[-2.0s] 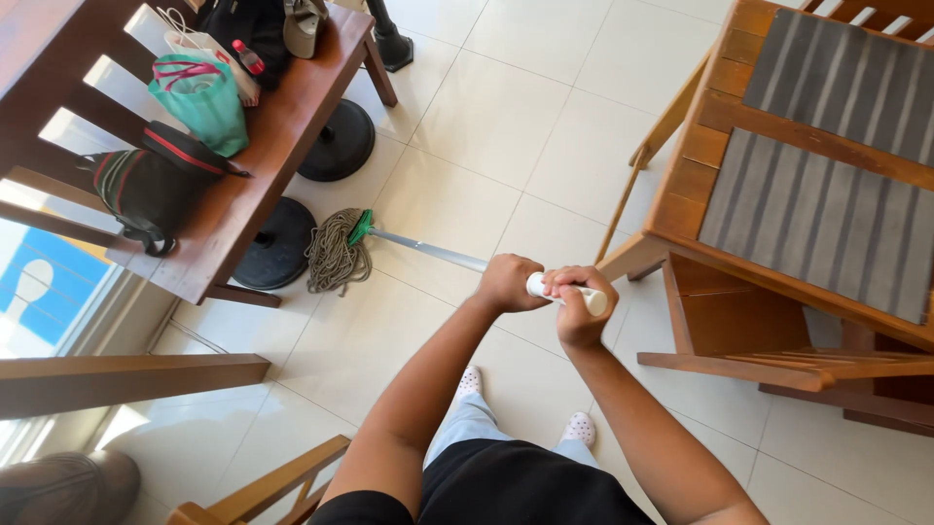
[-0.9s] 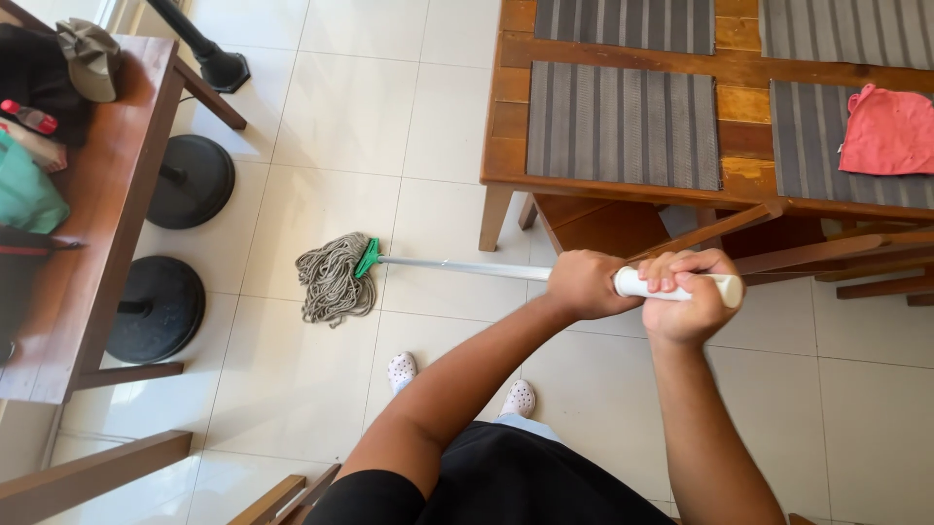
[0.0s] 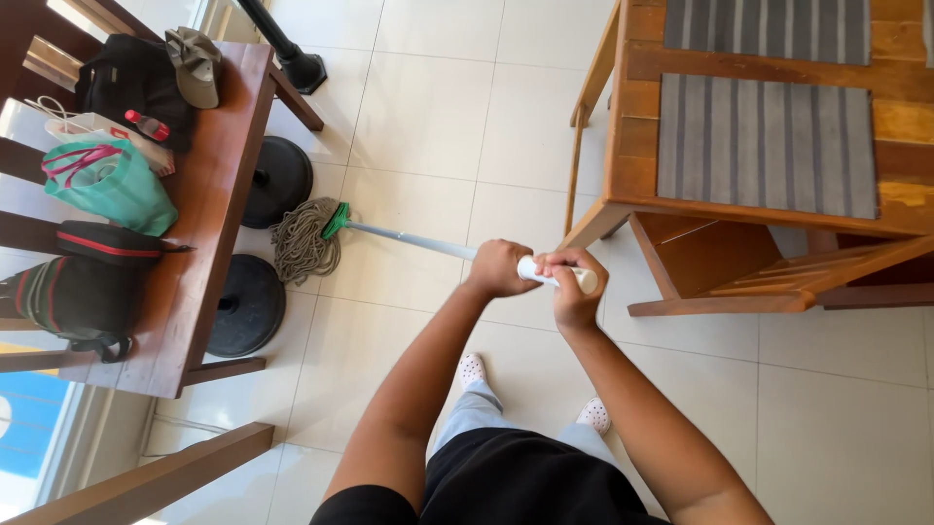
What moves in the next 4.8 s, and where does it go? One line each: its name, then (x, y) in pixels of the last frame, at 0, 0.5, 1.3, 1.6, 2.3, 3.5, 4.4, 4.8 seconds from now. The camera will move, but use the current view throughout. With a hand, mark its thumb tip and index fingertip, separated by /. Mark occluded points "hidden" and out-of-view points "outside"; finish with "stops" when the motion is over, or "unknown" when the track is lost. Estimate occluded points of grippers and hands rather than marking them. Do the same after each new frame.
string mop with green clamp and metal handle: (404, 238) (494, 255) (414, 192) (396, 192) (543, 230) (494, 202) (579, 247) (473, 237)
left hand: (545, 276)/(523, 269) (671, 281)/(645, 273) (555, 245)/(535, 238) (527, 229)/(512, 223) (752, 286)/(727, 274) (617, 250)/(600, 245) (766, 261)/(747, 259) (606, 251)/(590, 250)
right hand: (557, 266)/(548, 265) (714, 267)/(711, 262) (571, 230)/(569, 227) (536, 212)/(533, 211) (817, 269)/(819, 264) (644, 235)/(640, 233) (844, 252)/(841, 249) (641, 246)/(640, 242)

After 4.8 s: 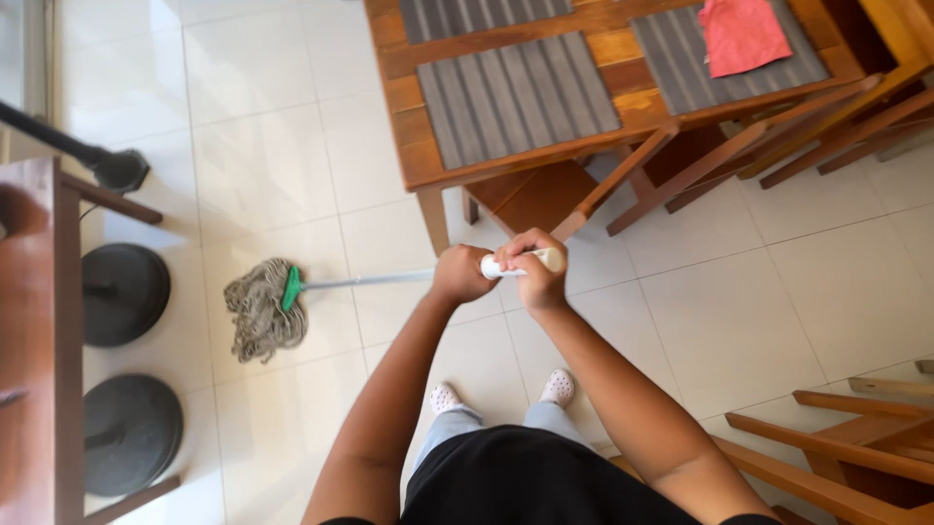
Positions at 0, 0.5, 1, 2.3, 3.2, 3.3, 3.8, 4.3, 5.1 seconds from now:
string mop with green clamp and metal handle: (365, 280) (382, 302) (533, 307) (404, 356) (412, 387) (387, 398) (394, 420) (465, 401) (431, 432)
left hand: (505, 272)/(492, 273) (512, 271)/(499, 280) (696, 263)/(682, 266) (539, 311)/(530, 315) (569, 310)/(559, 316) (533, 321)/(527, 325) (508, 346)/(504, 351) (595, 310)/(587, 316) (546, 346)/(538, 354)
right hand: (522, 264)/(519, 261) (531, 263)/(524, 264) (765, 237)/(756, 232) (571, 300)/(565, 299) (601, 294)/(594, 290) (559, 310)/(550, 306) (523, 337)/(515, 339) (626, 293)/(616, 293) (563, 334)/(563, 341)

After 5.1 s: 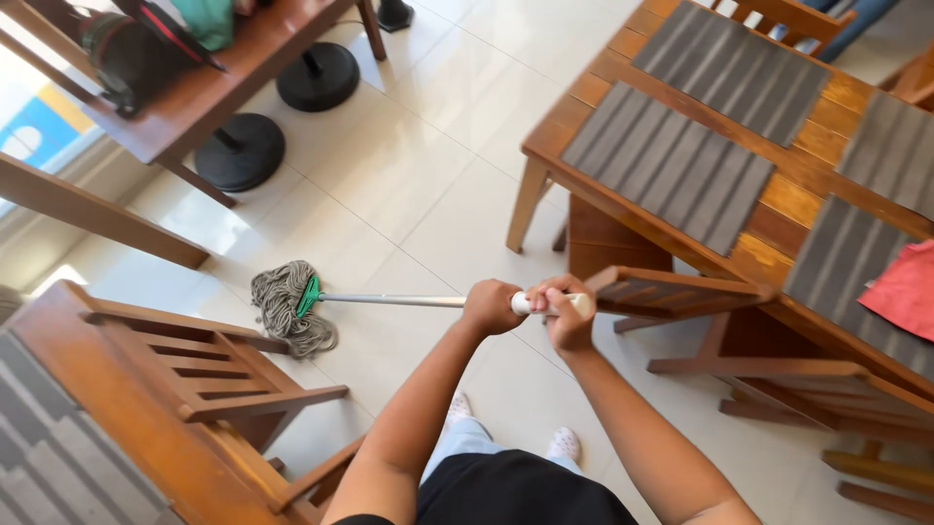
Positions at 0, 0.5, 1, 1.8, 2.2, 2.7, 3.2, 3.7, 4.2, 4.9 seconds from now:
string mop with green clamp and metal handle: (388, 299) (390, 314) (512, 351) (451, 341) (430, 355) (562, 422) (620, 432) (494, 367) (500, 391) (664, 398)
left hand: (529, 306)/(518, 308) (516, 318)/(509, 317) (655, 346)/(649, 344) (598, 364)/(579, 362) (548, 364)/(538, 364) (718, 417)/(699, 415) (830, 467)/(805, 454) (641, 395)/(627, 391) (651, 411)/(637, 408) (814, 462)/(797, 452)
right hand: (553, 292)/(549, 298) (536, 312)/(527, 312) (712, 350)/(700, 346) (639, 366)/(634, 359) (579, 367)/(568, 368) (787, 434)/(772, 431) outside/(933, 472) (696, 410)/(690, 406) (708, 429)/(701, 424) (922, 496)/(913, 489)

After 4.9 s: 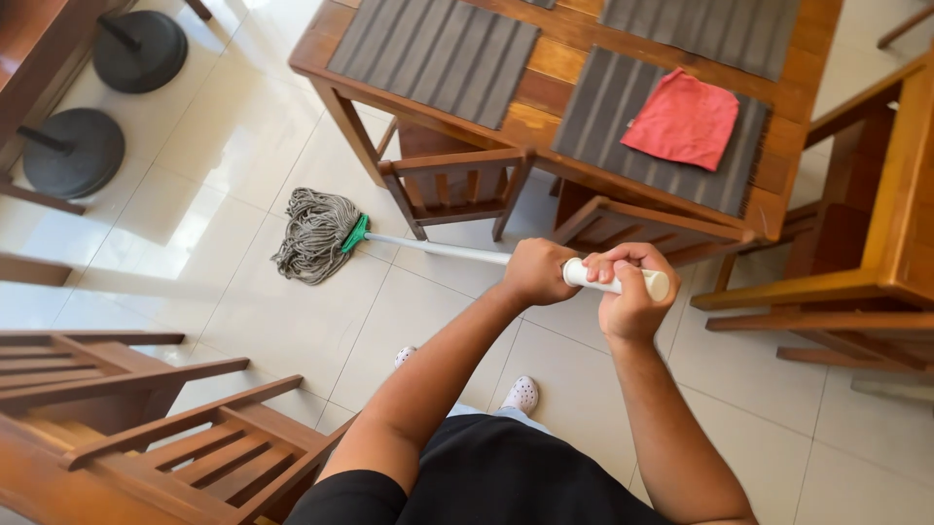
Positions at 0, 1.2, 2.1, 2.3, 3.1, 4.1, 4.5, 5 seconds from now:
string mop with green clamp and metal handle: (428, 246) (356, 203) (413, 251) (394, 234) (443, 264) (458, 297) (390, 289) (434, 307)
left hand: (583, 280)/(570, 276) (494, 253)/(483, 247) (599, 311)/(584, 308) (571, 288)/(561, 285) (594, 293)/(580, 288) (637, 331)/(620, 326) (539, 308)/(526, 306) (602, 321)/(591, 316)
right hand: (619, 270)/(610, 264) (508, 238)/(499, 235) (659, 305)/(653, 298) (622, 278)/(616, 271) (638, 286)/(627, 282) (695, 332)/(689, 324) (570, 307)/(559, 301) (648, 321)/(635, 315)

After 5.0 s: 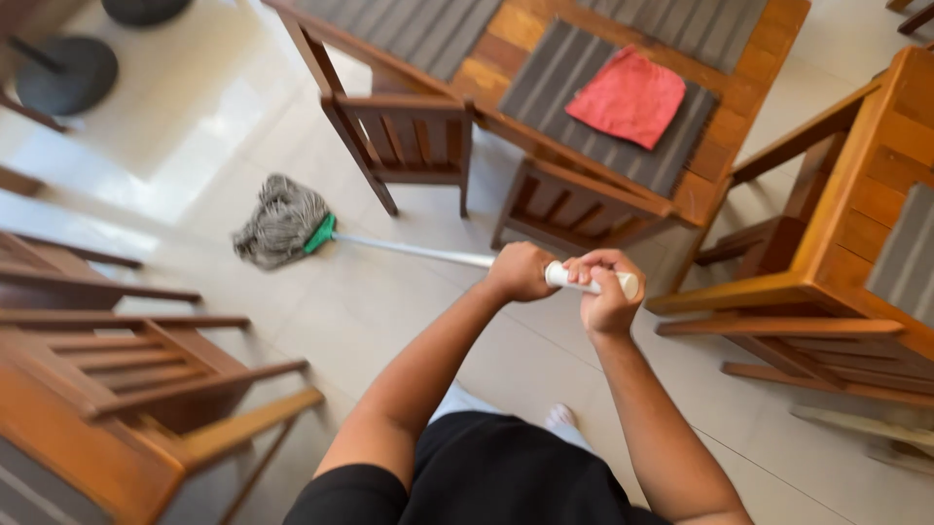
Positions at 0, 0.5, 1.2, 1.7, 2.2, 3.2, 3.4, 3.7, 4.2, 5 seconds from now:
string mop with green clamp and metal handle: (400, 248) (487, 288) (368, 268) (399, 288) (509, 345) (386, 331) (424, 356) (512, 392) (519, 406) (447, 385)
left hand: (560, 286)/(551, 281) (684, 328)/(668, 321) (502, 291)/(491, 286) (542, 300)/(529, 301) (690, 346)/(678, 341) (527, 327)/(516, 323) (570, 347)/(559, 342) (682, 382)/(667, 377) (703, 403)/(685, 396) (590, 364)/(576, 364)
right hand: (597, 278)/(586, 272) (756, 319)/(742, 311) (520, 282)/(510, 278) (570, 304)/(557, 301) (769, 350)/(750, 344) (550, 330)/(539, 328) (607, 357)/(593, 355) (756, 402)/(739, 396) (774, 418)/(763, 410) (630, 373)/(620, 371)

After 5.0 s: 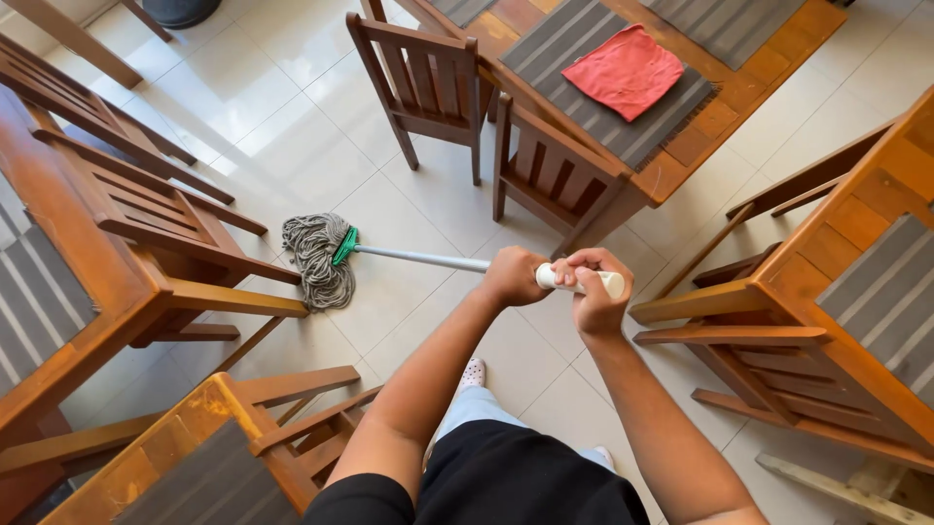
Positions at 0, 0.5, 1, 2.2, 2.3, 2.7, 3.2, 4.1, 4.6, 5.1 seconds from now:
string mop with green clamp and metal handle: (416, 257) (541, 282) (550, 270) (534, 260) (570, 264) (644, 283) (552, 214) (599, 273) (622, 307) (515, 296)
left hand: (554, 280)/(541, 278) (716, 339)/(699, 336) (701, 334)/(681, 326) (685, 331)/(670, 322) (730, 350)/(717, 344) (817, 395)/(793, 381) (660, 293)/(646, 286) (756, 357)/(738, 346) (780, 386)/(767, 375) (641, 355)/(629, 346)
right hand: (583, 271)/(573, 266) (793, 350)/(780, 338) (767, 337)/(762, 329) (746, 339)/(740, 330) (801, 362)/(795, 353) (920, 415)/(910, 402) (713, 301)/(706, 291) (841, 377)/(829, 362) (887, 412)/(880, 405) (691, 380)/(687, 378)

